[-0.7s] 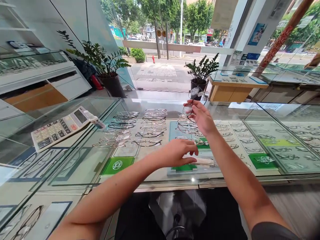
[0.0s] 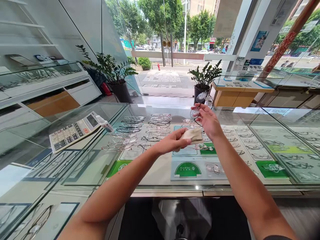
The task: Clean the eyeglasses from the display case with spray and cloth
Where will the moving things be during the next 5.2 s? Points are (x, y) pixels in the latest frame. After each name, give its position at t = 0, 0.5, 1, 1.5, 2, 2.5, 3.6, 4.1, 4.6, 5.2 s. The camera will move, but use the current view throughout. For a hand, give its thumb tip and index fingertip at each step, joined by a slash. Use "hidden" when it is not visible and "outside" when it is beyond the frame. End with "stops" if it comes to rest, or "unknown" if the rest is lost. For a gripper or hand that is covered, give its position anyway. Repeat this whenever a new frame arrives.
round thin-framed eyeglasses: (198, 107) (196, 108) (191, 111) (200, 106) (193, 111) (180, 121) (186, 118) (187, 116) (186, 117) (184, 118)
beige cleaning cloth: (193, 135) (174, 119) (176, 125) (179, 124) (169, 116) (171, 120) (181, 130) (184, 132) (183, 136) (181, 134)
left hand: (193, 140)/(189, 139) (170, 111)/(173, 122) (175, 116)/(180, 122) (176, 123)/(176, 120) (165, 110)/(165, 109) (174, 116)/(170, 118) (179, 122)/(177, 127) (183, 125)/(179, 122) (184, 125)/(182, 130) (185, 128)/(186, 122)
right hand: (199, 109)/(196, 105) (197, 111)/(192, 108) (193, 116)/(188, 112) (203, 109)/(198, 105) (195, 115)/(189, 112) (181, 123)/(177, 127) (187, 118)/(183, 120) (187, 118)/(184, 121) (188, 118)/(184, 121) (185, 120)/(182, 123)

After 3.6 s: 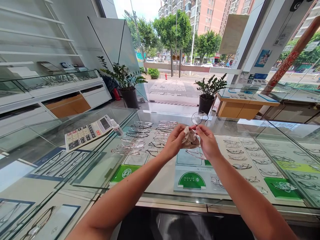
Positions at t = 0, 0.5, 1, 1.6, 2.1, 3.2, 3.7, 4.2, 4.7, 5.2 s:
left hand: (189, 130)/(186, 135) (194, 134)/(189, 130) (194, 133)/(191, 138) (195, 136)/(194, 130) (195, 137)/(195, 131) (195, 136)/(191, 135) (195, 136)/(196, 133) (193, 133)/(194, 132) (191, 132)/(191, 140) (196, 136)/(194, 134)

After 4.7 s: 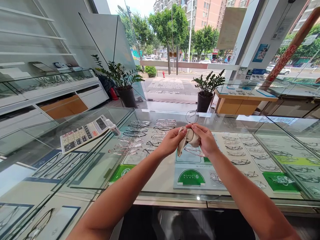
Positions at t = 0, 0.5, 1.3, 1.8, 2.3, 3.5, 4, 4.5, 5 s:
round thin-framed eyeglasses: (191, 125) (190, 125) (190, 126) (195, 123) (186, 130) (183, 134) (185, 133) stops
beige cleaning cloth: (187, 139) (188, 137) (186, 142) (187, 133) (182, 128) (181, 133) (181, 129) stops
left hand: (188, 130)/(189, 138) (193, 134)/(192, 132) (188, 129)/(189, 133) (181, 122)/(185, 128) (178, 121)/(182, 129) (182, 123)/(179, 131) (182, 125)/(183, 127) (188, 129)/(184, 127) (189, 130)/(185, 128)
right hand: (192, 125)/(187, 127) (190, 126)/(186, 128) (189, 128)/(185, 129) (197, 122)/(194, 123) (186, 130)/(183, 134) (181, 136)/(179, 141) (186, 131)/(185, 136) stops

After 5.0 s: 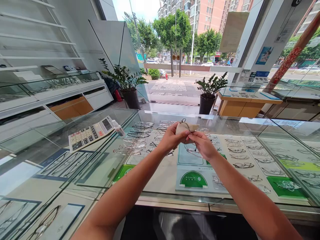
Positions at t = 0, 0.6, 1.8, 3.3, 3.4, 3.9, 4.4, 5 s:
round thin-framed eyeglasses: (188, 134) (186, 136) (188, 134) (189, 133) (190, 132) (197, 126) (207, 121) (206, 121)
beige cleaning cloth: (185, 129) (183, 135) (184, 133) (185, 131) (185, 131) (184, 130) (190, 142) (198, 175)
left hand: (192, 131)/(188, 129) (185, 125)/(183, 135) (183, 124)/(184, 133) (182, 123)/(185, 130) (181, 122)/(185, 128) (178, 119)/(183, 122) (188, 129)/(189, 137) (205, 162)/(206, 163)
right hand: (189, 135)/(187, 138) (185, 138)/(184, 142) (189, 133)/(188, 138) (191, 132)/(189, 137) (193, 130)/(191, 135) (200, 125)/(198, 130) (210, 119)/(208, 123) (208, 121)/(206, 126)

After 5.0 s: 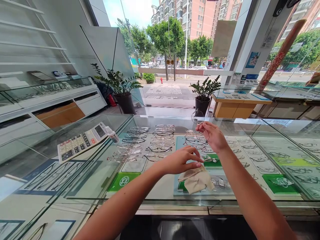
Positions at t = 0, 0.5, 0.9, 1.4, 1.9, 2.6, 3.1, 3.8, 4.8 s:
round thin-framed eyeglasses: (201, 124) (192, 136) (191, 134) (190, 87) (189, 91) (191, 90) stops
left hand: (201, 165)/(203, 165) (189, 141)/(185, 124) (188, 138)/(180, 124) (186, 93)/(165, 80) (185, 100)/(169, 86) (185, 100)/(172, 84) (185, 100)/(173, 84) (184, 99)/(170, 86) (184, 99)/(172, 88)
right hand: (203, 123)/(201, 129) (194, 135)/(195, 144) (197, 130)/(192, 135) (202, 104)/(215, 81) (202, 101)/(210, 85) (204, 99)/(212, 85) (206, 101)/(213, 85) (207, 99)/(214, 84) (209, 98)/(215, 83)

